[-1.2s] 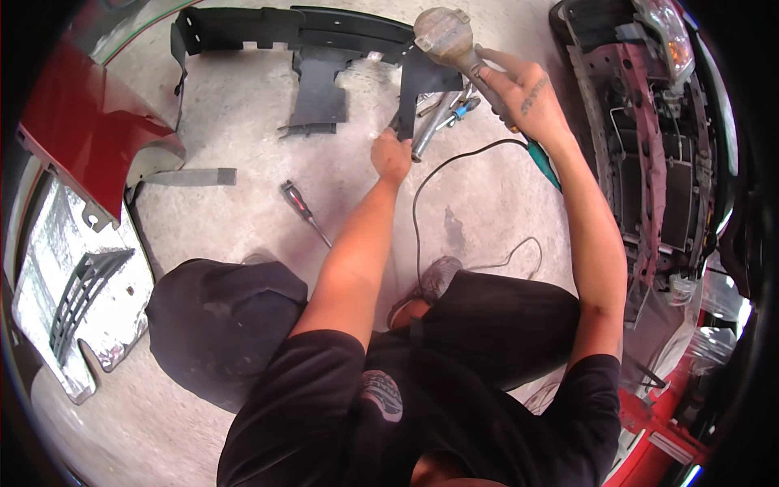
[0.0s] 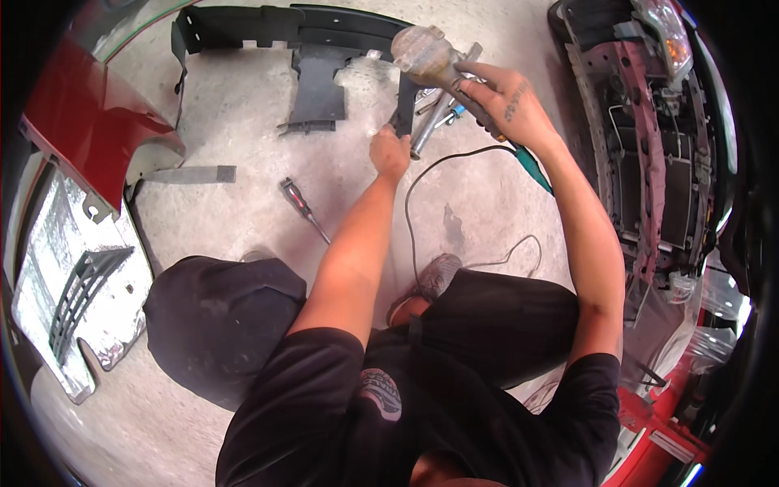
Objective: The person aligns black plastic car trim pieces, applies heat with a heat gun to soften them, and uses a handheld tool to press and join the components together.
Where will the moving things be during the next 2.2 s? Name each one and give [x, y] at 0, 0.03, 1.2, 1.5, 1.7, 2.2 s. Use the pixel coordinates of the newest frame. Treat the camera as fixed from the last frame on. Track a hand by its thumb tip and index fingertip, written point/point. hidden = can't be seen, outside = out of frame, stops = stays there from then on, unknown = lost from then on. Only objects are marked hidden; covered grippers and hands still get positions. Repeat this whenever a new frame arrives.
corded heat gun: [452, 77] [450, 79] [452, 84] [447, 82] [447, 68] [457, 52]
right hand: [467, 87]/[462, 74] [466, 87]/[461, 74] [466, 86]/[458, 71] [463, 86]/[454, 73] [462, 79]/[458, 66] [470, 60]/[468, 47]

